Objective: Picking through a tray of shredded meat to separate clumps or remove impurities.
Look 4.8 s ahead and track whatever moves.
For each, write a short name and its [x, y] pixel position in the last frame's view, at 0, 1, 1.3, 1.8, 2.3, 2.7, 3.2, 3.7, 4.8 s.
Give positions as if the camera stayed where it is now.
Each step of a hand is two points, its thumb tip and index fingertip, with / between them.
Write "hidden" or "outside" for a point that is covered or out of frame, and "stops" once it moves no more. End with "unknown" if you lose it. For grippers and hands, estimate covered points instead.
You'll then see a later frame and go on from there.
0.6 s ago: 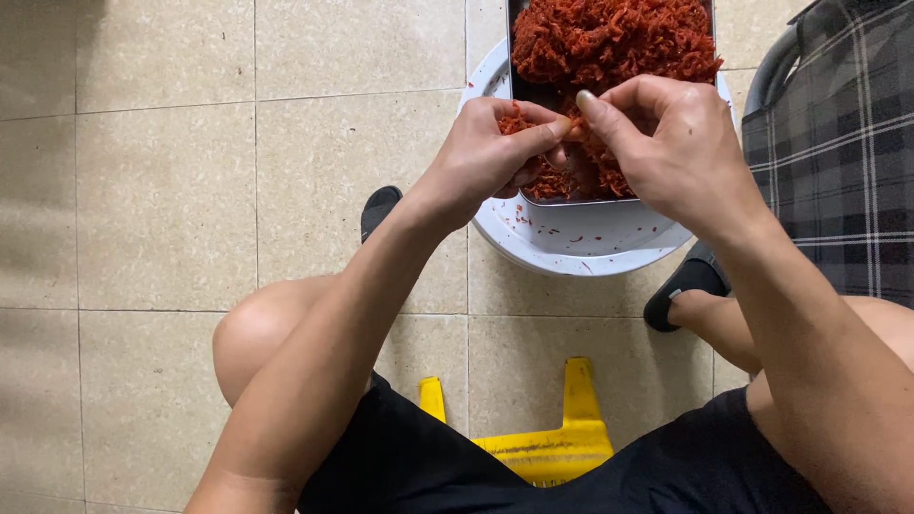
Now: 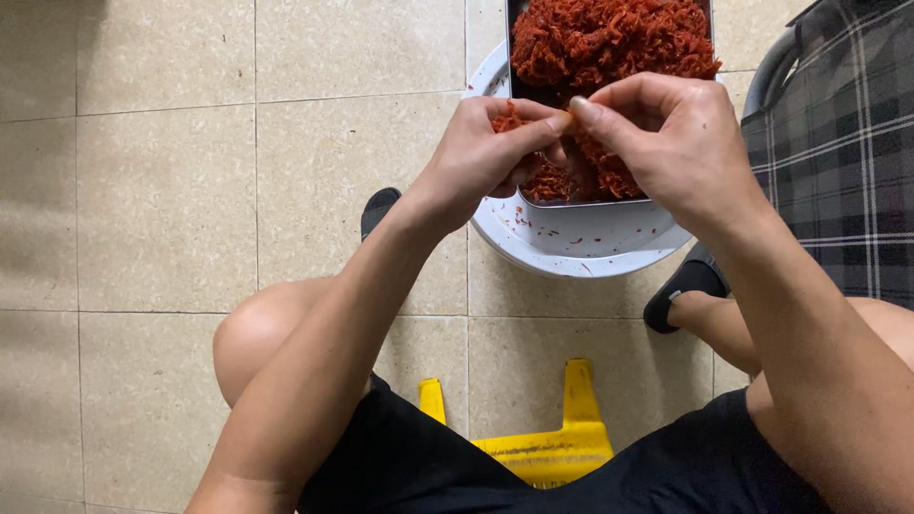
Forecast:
handful of red shredded meat: [510, 124] [501, 117] [503, 118] [506, 116] [505, 115] [514, 138] [517, 138] [494, 111] [550, 142]
left hand: [555, 123]/[567, 126] [554, 118]/[566, 119] [557, 120]/[569, 120] [558, 120]/[568, 116] [555, 115]/[562, 110] [543, 149]/[533, 150] [553, 163]/[544, 160] [547, 109]/[548, 127] [556, 64]/[599, 112]
right hand: [581, 114]/[584, 109] [583, 106]/[585, 104] [586, 103]/[587, 101] [586, 107]/[580, 114] [593, 102]/[583, 112] [588, 150]/[575, 126] [574, 163]/[572, 142] [568, 170]/[566, 152] [611, 185]/[607, 174]

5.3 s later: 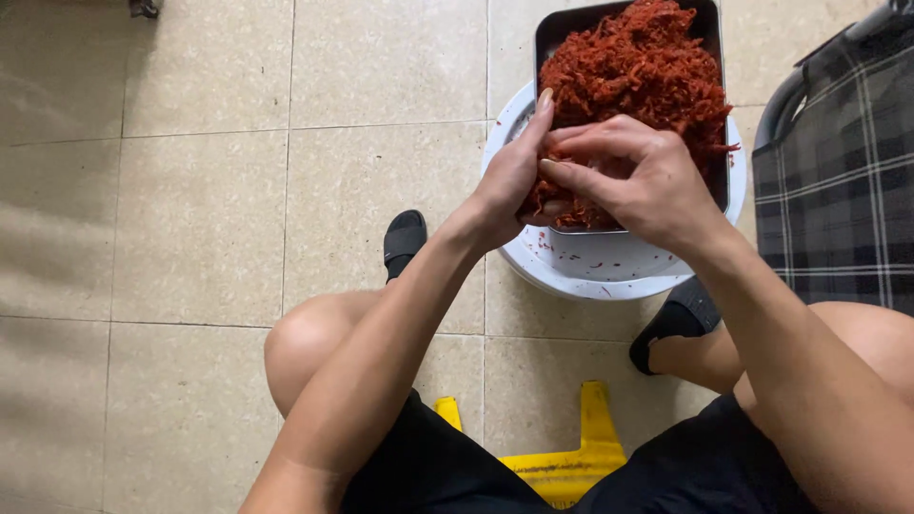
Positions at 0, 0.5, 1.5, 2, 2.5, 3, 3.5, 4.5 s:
handful of red shredded meat: [550, 183] [545, 168] [523, 143] [522, 144] [521, 144] [521, 151] [528, 161] [541, 162]
left hand: [545, 100]/[596, 134] [571, 114]/[589, 138] [571, 140]/[582, 135] [573, 139]/[579, 137] [569, 142]/[572, 134] [570, 148]/[576, 146] [576, 161]/[558, 179] [561, 106]/[576, 143]
right hand: [561, 165]/[555, 144] [607, 129]/[601, 110] [618, 105]/[612, 112] [593, 123]/[595, 127] [608, 109]/[602, 120] [592, 128]/[585, 128] [590, 152]/[586, 136] [594, 115]/[590, 121]

